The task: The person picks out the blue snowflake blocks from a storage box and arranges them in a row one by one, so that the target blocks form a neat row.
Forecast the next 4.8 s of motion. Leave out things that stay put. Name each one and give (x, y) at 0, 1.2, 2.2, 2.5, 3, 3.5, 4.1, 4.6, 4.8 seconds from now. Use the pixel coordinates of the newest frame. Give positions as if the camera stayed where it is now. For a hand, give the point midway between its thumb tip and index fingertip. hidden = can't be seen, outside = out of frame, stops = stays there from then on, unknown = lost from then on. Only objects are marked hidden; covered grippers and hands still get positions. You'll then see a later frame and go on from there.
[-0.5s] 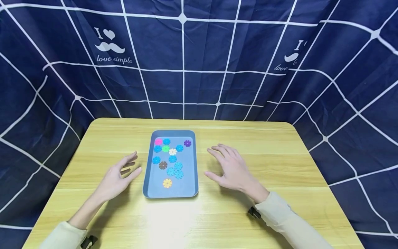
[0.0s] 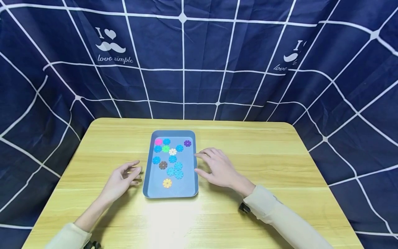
blue snowflake block: (178, 167) (178, 167) (178, 166) (178, 166) (177, 166) (178, 166) (181, 163) (191, 158) (194, 156)
left hand: (145, 167) (151, 176) stops
right hand: (200, 163) (184, 166) (182, 167) (182, 167) (182, 167) (183, 164) (187, 162) (197, 157) (201, 155)

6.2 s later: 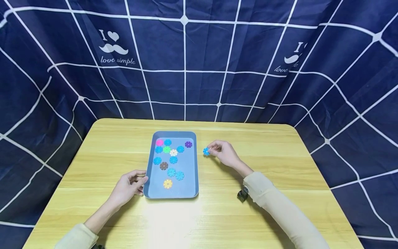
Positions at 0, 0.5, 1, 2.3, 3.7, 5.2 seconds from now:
right hand: (214, 150) (214, 151) (214, 152) (207, 157) (185, 175) (183, 176)

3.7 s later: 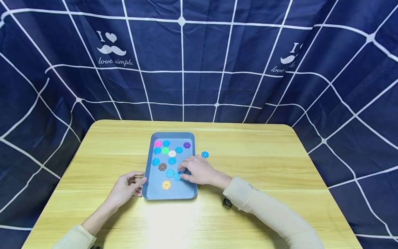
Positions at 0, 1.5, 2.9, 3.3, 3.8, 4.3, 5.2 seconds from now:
blue snowflake block: (178, 176) (178, 176) (184, 163) (189, 159) (198, 154) (204, 152) (211, 153)
right hand: (184, 176) (182, 177) (190, 163) (196, 158) (204, 153) (211, 151) (219, 151)

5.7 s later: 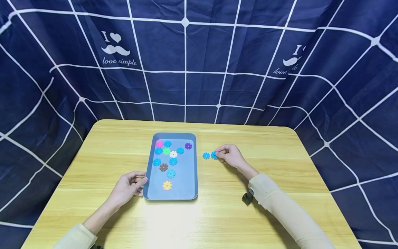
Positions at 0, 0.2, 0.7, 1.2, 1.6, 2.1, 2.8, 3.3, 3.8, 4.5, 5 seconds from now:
right hand: (222, 154) (222, 154) (221, 154) (222, 153) (218, 153) (205, 155) (186, 166) (176, 175) (173, 176) stops

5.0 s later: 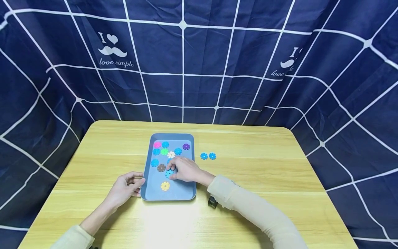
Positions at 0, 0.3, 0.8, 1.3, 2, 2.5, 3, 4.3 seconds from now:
blue snowflake block: (169, 174) (169, 174) (171, 172) (176, 169) (186, 163) (197, 159) (207, 157) (220, 154)
right hand: (173, 176) (174, 175) (177, 172) (181, 169) (193, 162) (204, 159) (216, 157) (228, 153)

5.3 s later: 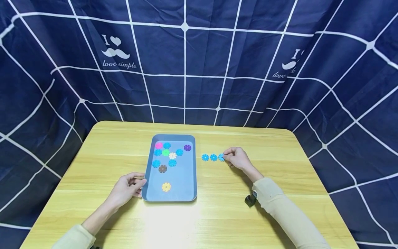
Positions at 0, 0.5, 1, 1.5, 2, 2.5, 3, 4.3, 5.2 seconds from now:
right hand: (229, 156) (229, 156) (223, 154) (209, 152) (195, 153) (187, 152) (184, 152) stops

